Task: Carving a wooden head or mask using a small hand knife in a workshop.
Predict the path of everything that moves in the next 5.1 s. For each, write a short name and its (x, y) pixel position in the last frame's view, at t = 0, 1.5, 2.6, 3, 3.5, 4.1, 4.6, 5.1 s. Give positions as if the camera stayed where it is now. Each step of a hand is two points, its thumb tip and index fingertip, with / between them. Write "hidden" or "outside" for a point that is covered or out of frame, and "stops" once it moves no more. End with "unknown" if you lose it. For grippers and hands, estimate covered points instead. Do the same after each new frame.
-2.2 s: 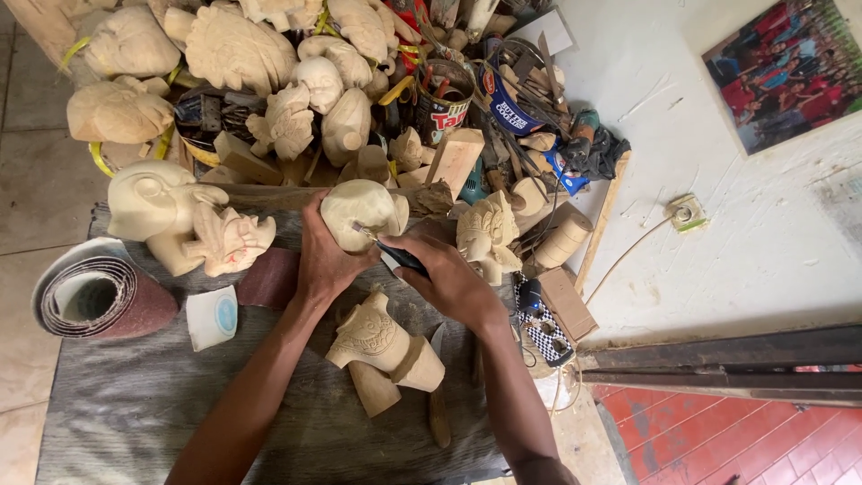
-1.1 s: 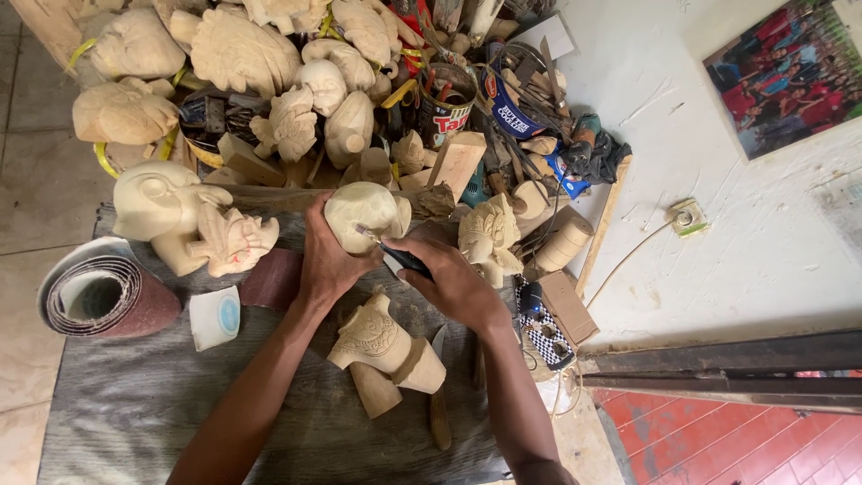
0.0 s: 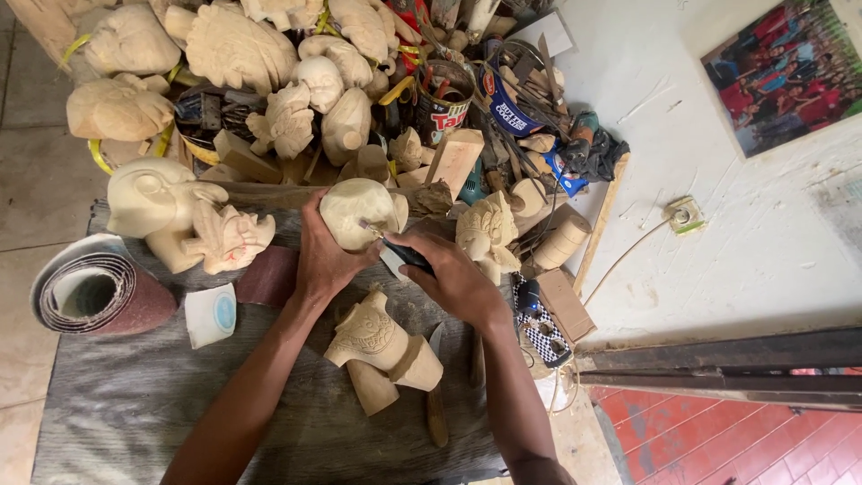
dark handheld rotary carving tool: (405, 252) (396, 259) (401, 242) (422, 233) (413, 240) (405, 247) (412, 243) (417, 242)
right hand: (402, 271)/(381, 241) (391, 278)/(370, 248) (394, 267)/(376, 232) (419, 258)/(401, 219) (406, 259)/(389, 220) (405, 271)/(387, 244) (407, 257)/(389, 230) (413, 256)/(397, 228)

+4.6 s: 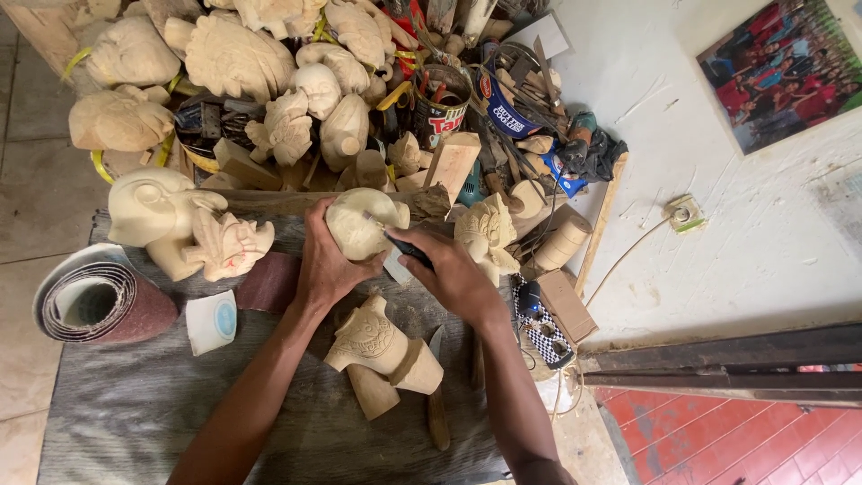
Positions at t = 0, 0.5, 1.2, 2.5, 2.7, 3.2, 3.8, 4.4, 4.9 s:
dark handheld rotary carving tool: (405, 247) (411, 245) (407, 250) (403, 243) (402, 245) (405, 244) (409, 242) (428, 234) (418, 238)
left hand: (383, 256)/(331, 196) (383, 255)/(332, 195) (384, 257)/(332, 195) (384, 256)/(332, 194) (384, 255)/(332, 194) (385, 258)/(332, 195) (384, 258)/(333, 195) (384, 260)/(334, 197) (390, 266)/(349, 203)
right hand: (401, 261)/(383, 235) (407, 260)/(391, 232) (403, 270)/(383, 236) (409, 265)/(399, 242) (408, 266)/(394, 242) (411, 262)/(399, 232) (419, 262)/(406, 234) (430, 256)/(426, 229) (422, 263)/(415, 226)

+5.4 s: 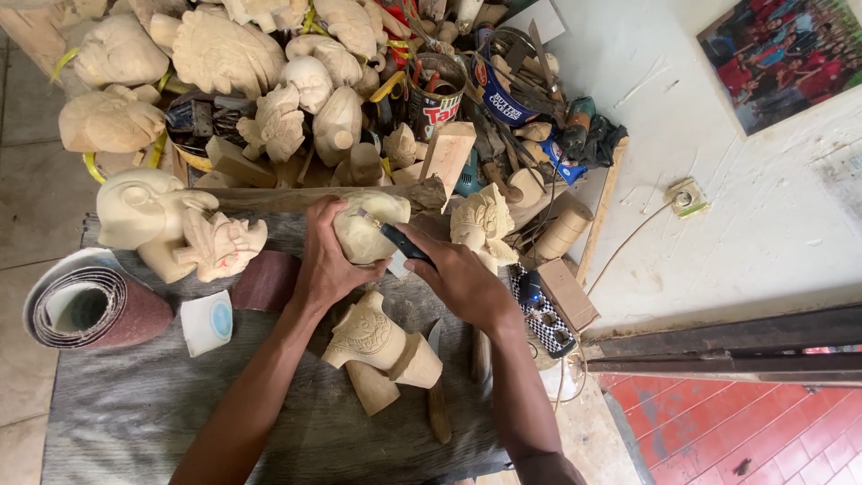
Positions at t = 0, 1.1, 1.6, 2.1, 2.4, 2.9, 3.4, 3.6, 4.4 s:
dark handheld rotary carving tool: (401, 242) (400, 240) (406, 236) (424, 226) (397, 242) (419, 231) (425, 228) (406, 236) (394, 243)
right hand: (409, 257)/(399, 218) (408, 271)/(395, 228) (411, 266)/(405, 227) (422, 248)/(417, 209) (401, 272)/(391, 229) (417, 251)/(413, 212) (423, 247)/(417, 211) (405, 258)/(396, 217) (399, 268)/(392, 229)

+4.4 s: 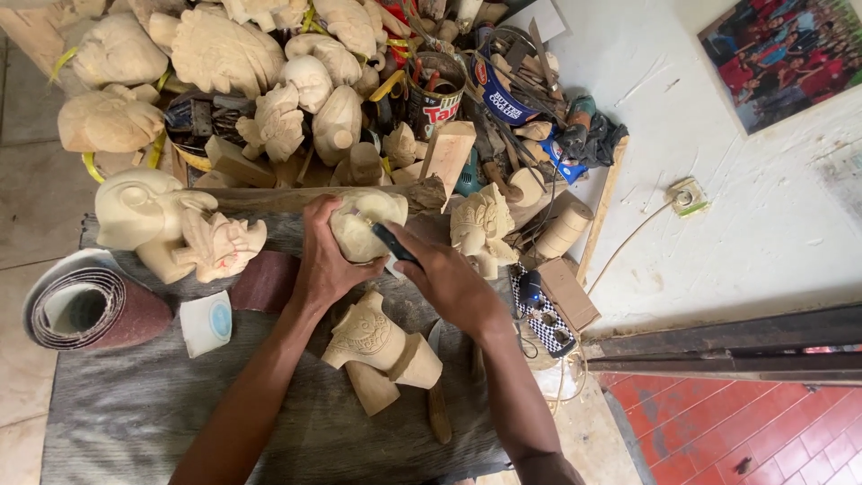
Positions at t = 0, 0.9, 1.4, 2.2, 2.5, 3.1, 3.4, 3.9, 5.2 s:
dark handheld rotary carving tool: (392, 242) (399, 241) (401, 245) (398, 250) (414, 238) (408, 242) (424, 232) stops
left hand: (385, 257)/(340, 198) (384, 260)/(346, 202) (383, 262)/(348, 208) stops
right hand: (398, 268)/(390, 229) (405, 265)/(394, 224) (403, 273)/(387, 228) (402, 273)/(390, 231) (413, 258)/(401, 216) (416, 268)/(404, 229) (427, 260)/(419, 220) stops

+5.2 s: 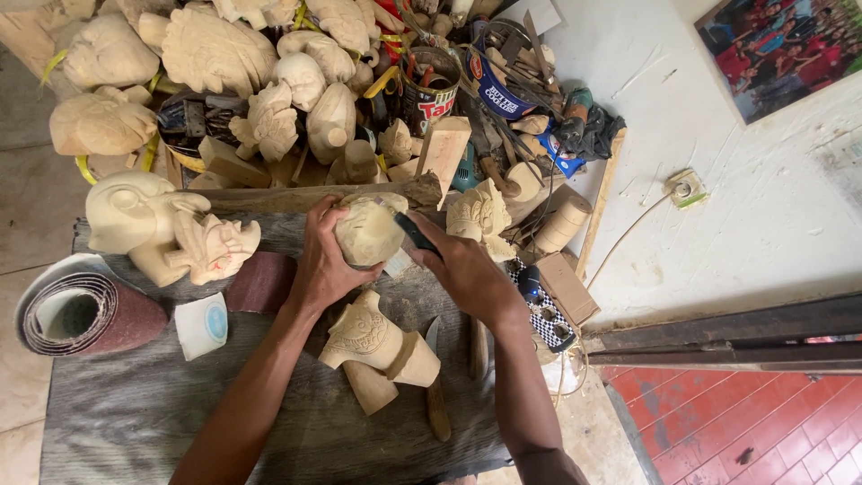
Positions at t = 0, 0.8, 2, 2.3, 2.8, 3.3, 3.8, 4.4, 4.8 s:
pale carved wooden head: (370, 228) (357, 222) (353, 218) (359, 222) (358, 222) (358, 223) (359, 222) (359, 221) (351, 216)
dark handheld rotary carving tool: (414, 232) (399, 242) (403, 235) (406, 236) (406, 237) (409, 233) (396, 243) (385, 261) (394, 246)
left hand: (379, 264)/(347, 213) (379, 255)/(326, 199) (377, 252)/(318, 194) (379, 255)/(326, 200) (379, 255)/(325, 198) (379, 256)/(327, 201) (379, 256)/(326, 200) (377, 257)/(326, 198) (373, 251)/(312, 194)
right hand: (419, 261)/(411, 222) (398, 269)/(389, 228) (404, 262)/(394, 217) (408, 258)/(398, 220) (412, 262)/(401, 224) (408, 257)/(400, 213) (404, 269)/(392, 228) (386, 284)/(365, 241) (404, 274)/(388, 236)

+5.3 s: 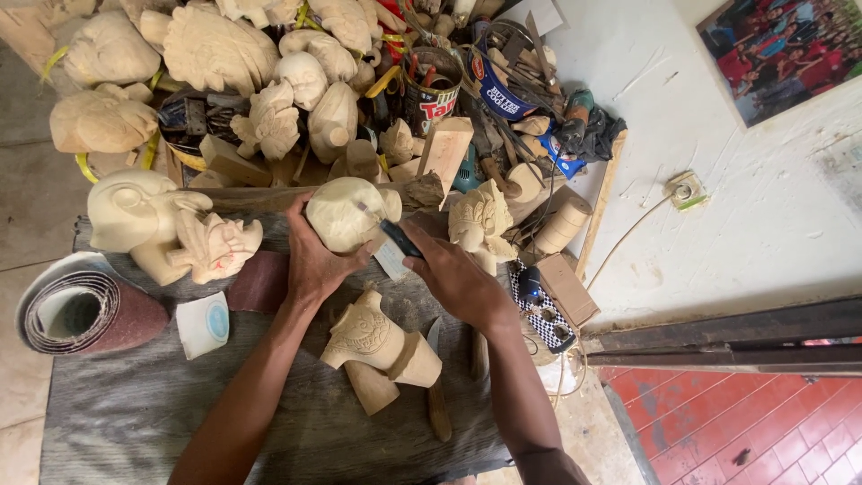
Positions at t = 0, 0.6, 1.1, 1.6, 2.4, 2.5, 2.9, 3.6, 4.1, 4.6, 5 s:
pale carved wooden head: (350, 213) (352, 215) (360, 220) stops
dark handheld rotary carving tool: (400, 238) (409, 233) (409, 212) (386, 229) (396, 224) (405, 220) (398, 230) (397, 235) (404, 230) stops
left hand: (373, 245)/(310, 191) (374, 247)/(315, 196) (377, 251)/(322, 196) (385, 250)/(330, 193) (391, 259)/(342, 201) (386, 254)/(334, 198) stops
right hand: (406, 259)/(396, 220) (411, 263)/(408, 226) (410, 236)/(410, 197) (396, 258)/(386, 221) (400, 248)/(391, 211) (408, 247)/(402, 212) (403, 251)/(392, 220) (399, 254)/(389, 215) (404, 250)/(399, 213) stops

